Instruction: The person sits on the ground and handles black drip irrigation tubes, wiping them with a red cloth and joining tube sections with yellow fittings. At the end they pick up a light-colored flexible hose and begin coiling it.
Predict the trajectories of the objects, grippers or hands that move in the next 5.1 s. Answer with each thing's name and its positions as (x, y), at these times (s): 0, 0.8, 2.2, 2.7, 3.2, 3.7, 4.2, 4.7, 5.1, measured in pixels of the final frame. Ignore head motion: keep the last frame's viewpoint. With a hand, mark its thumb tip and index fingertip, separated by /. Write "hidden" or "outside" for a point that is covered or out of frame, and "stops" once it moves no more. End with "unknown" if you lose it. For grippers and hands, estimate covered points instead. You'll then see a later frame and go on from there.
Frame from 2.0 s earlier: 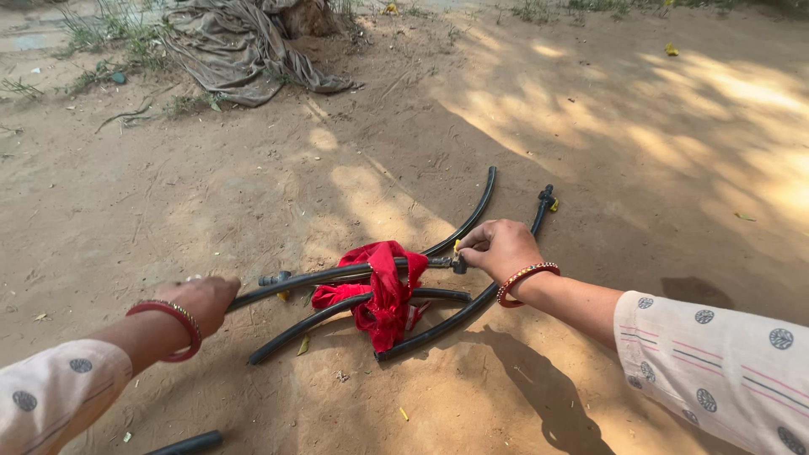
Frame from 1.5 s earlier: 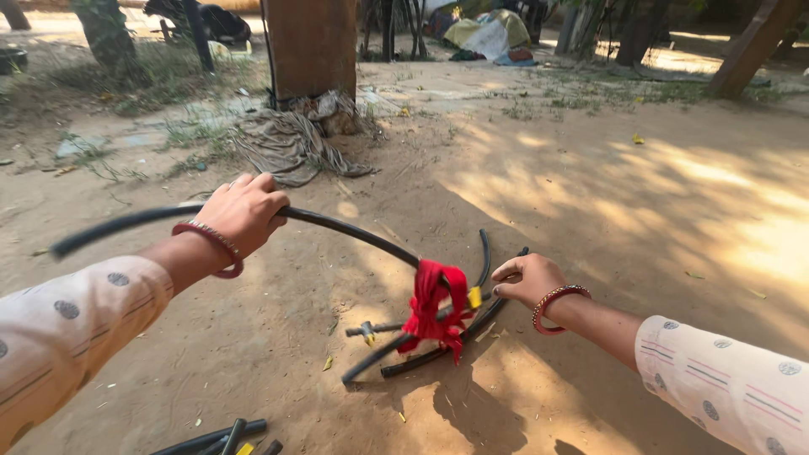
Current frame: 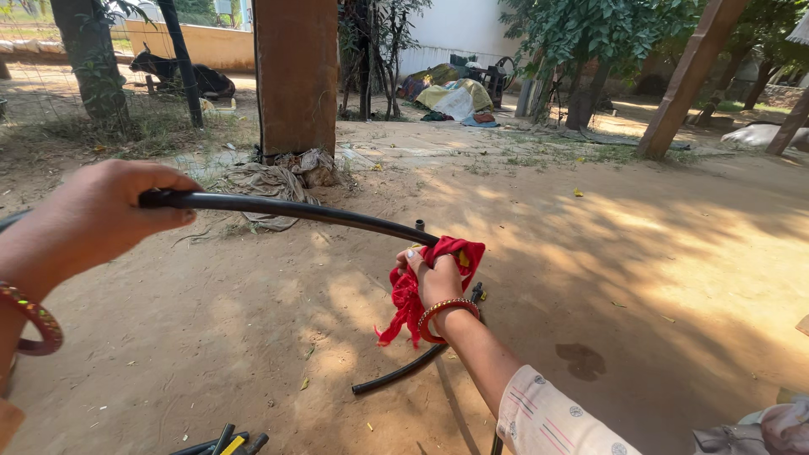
black tube with yellow valve: (227, 202) (182, 248) (238, 158) (209, 166) (262, 161) (286, 173) (333, 176) (344, 171) (298, 167)
red cloth: (423, 284) (435, 334) (415, 453) stops
black tube with yellow valve: (420, 240) (432, 360) (403, 450) stops
left hand: (186, 219)/(183, 202) (261, 290)/(288, 275) (316, 248)/(316, 256) (301, 242)/(304, 243) (328, 254)/(327, 255) (334, 262)/(324, 273) (344, 262)/(333, 283) (332, 259)/(335, 283) (285, 227)/(315, 260)
right hand: (410, 253)/(402, 260) (441, 266)/(434, 270) (340, 279)/(338, 297) (329, 290)/(347, 276) (337, 302)/(346, 286) (336, 318)/(352, 303) (323, 344)/(344, 322) (313, 342)/(345, 342) (316, 304)/(333, 343)

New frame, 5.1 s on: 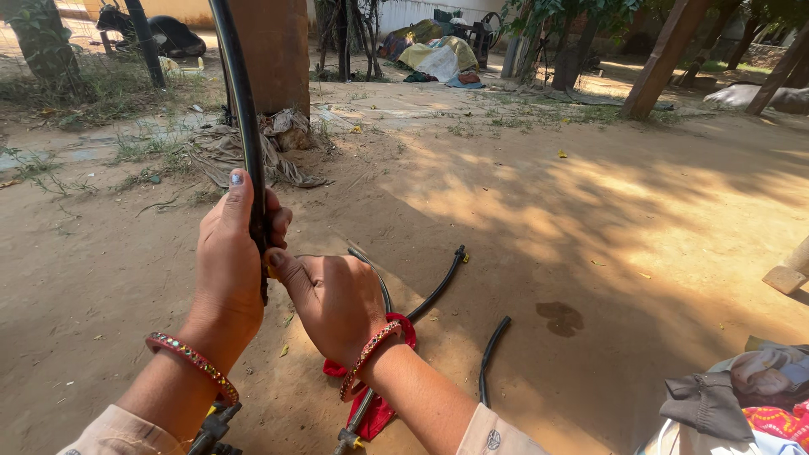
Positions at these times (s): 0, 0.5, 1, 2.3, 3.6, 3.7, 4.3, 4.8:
black tube with yellow valve: (244, 107) (276, 105) (461, 116) (306, 282) (310, 204) (294, 225) (302, 224) (233, 211)
left hand: (234, 174)/(272, 210) (287, 193)/(297, 208) (342, 265)/(342, 266) (319, 260)/(321, 243) (280, 216)/(265, 205) (280, 223)/(266, 179) (294, 222)/(252, 191) (250, 233)/(248, 214)
right hand: (274, 255)/(296, 295) (311, 238)/(304, 271) (317, 213)/(330, 188) (316, 255)/(322, 259) (332, 255)/(337, 239) (346, 287)/(348, 276) (322, 265)/(332, 243) (284, 286)/(295, 260)

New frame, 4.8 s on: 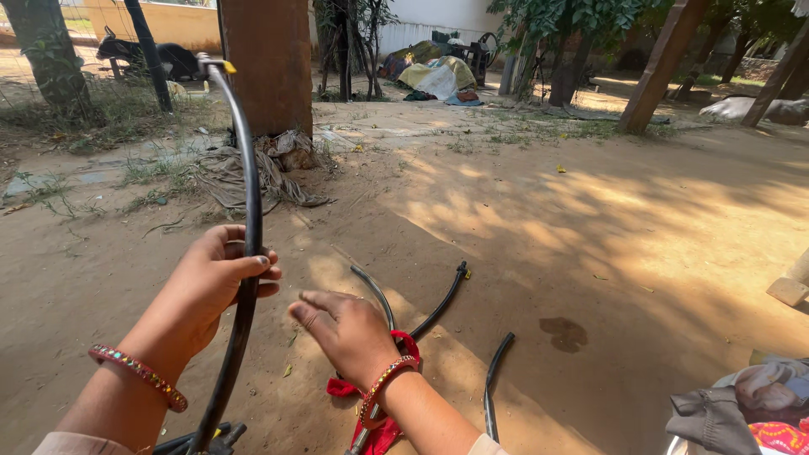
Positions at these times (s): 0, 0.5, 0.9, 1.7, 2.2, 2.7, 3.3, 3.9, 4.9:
black tube with yellow valve: (253, 240) (298, 294) (254, 325) (253, 341) (160, 400) outside outside stops
left hand: (264, 258)/(262, 240) (231, 342)/(242, 322) (272, 318)/(250, 315) (277, 271)/(273, 279) (211, 343)/(196, 348) outside (198, 440)/(184, 426) (249, 295)/(294, 288) (250, 344)/(240, 302)
right hand: (297, 309)/(307, 284) (376, 225)/(369, 238) (294, 271)/(283, 285) (209, 344)/(207, 361) (251, 367)/(252, 354) (241, 360)/(249, 359) (241, 343)/(253, 329) (220, 364)/(225, 300) (265, 328)/(252, 335)

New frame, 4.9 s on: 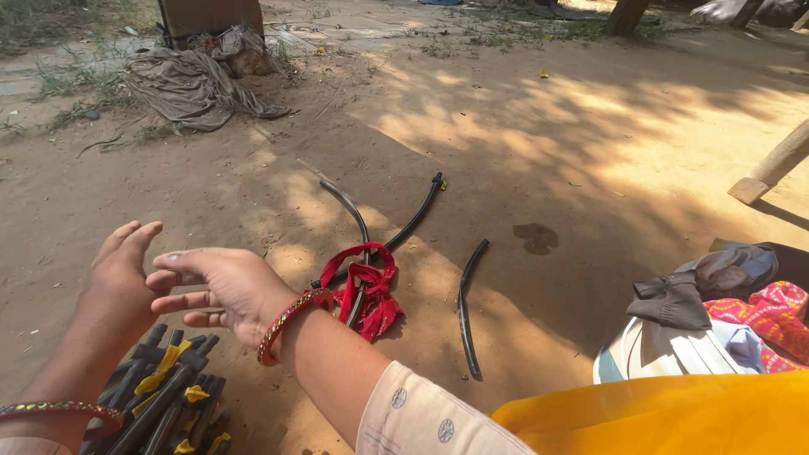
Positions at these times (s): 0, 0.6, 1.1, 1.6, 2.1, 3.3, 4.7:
red cloth: (363, 293) (363, 293) (358, 306) (350, 312) (348, 314) (197, 303) (298, 386)
black tube with yellow valve: (367, 259) (367, 259) (367, 259) (367, 259) (367, 259) (146, 57) (94, 55)
left hand: (176, 270)/(157, 224) (160, 223)/(205, 171) (192, 300)/(227, 265) (240, 295)/(273, 269) (228, 304)/(250, 284) (178, 130)/(180, 118) (209, 161)/(219, 150)
right hand: (180, 249)/(165, 258) (244, 275)/(245, 271) (335, 288)/(357, 258) (341, 293)/(360, 277) (350, 288)/(366, 293) (248, 305)/(227, 267) (247, 240)/(263, 221)

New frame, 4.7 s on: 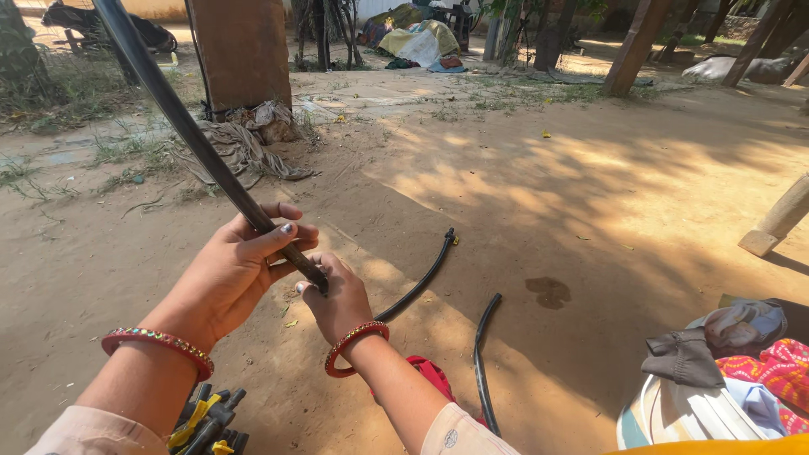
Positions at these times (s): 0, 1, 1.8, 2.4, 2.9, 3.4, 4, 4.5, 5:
black tube with yellow valve: (196, 139) (143, 141) (136, 172) (133, 158) (131, 148) (143, 165) (147, 177) (160, 180) (173, 178)
left hand: (279, 220)/(287, 210) (248, 208)/(250, 208) (217, 204)/(227, 246) (220, 210)/(230, 253) (220, 221)/(230, 263) (216, 212)/(231, 251) (209, 203)/(260, 242) (215, 209)/(265, 247) (224, 219)/(256, 261)
right hand: (299, 287)/(313, 270) (283, 301)/(296, 290) (257, 335)/(265, 322) (249, 347)/(251, 319) (226, 366)/(227, 296) (244, 290)/(253, 232) (255, 240)/(260, 231) (257, 243)/(259, 239) (249, 267)/(259, 253)

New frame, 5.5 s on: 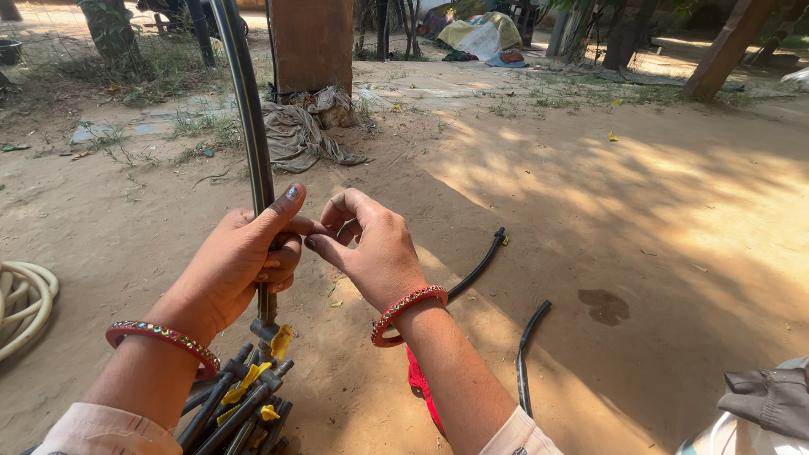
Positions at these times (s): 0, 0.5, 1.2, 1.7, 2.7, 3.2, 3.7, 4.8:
black tube with yellow valve: (255, 139) (245, 141) (251, 147) (252, 141) (141, 137) (210, 173) (183, 175) (136, 298)
left hand: (295, 189)/(314, 235) (286, 181)/(319, 227) (287, 184)/(314, 229) (290, 192)/(310, 235) (234, 168)/(258, 184) (289, 196)/(233, 202) (313, 223)/(290, 202) (292, 248)/(252, 254)
right hand: (310, 240)/(327, 228) (310, 234)/(333, 223) (308, 234)/(327, 227) (310, 240)/(318, 225) (267, 269)/(272, 275) (290, 257)/(312, 261) (310, 249)/(321, 239) (317, 224)/(334, 218)

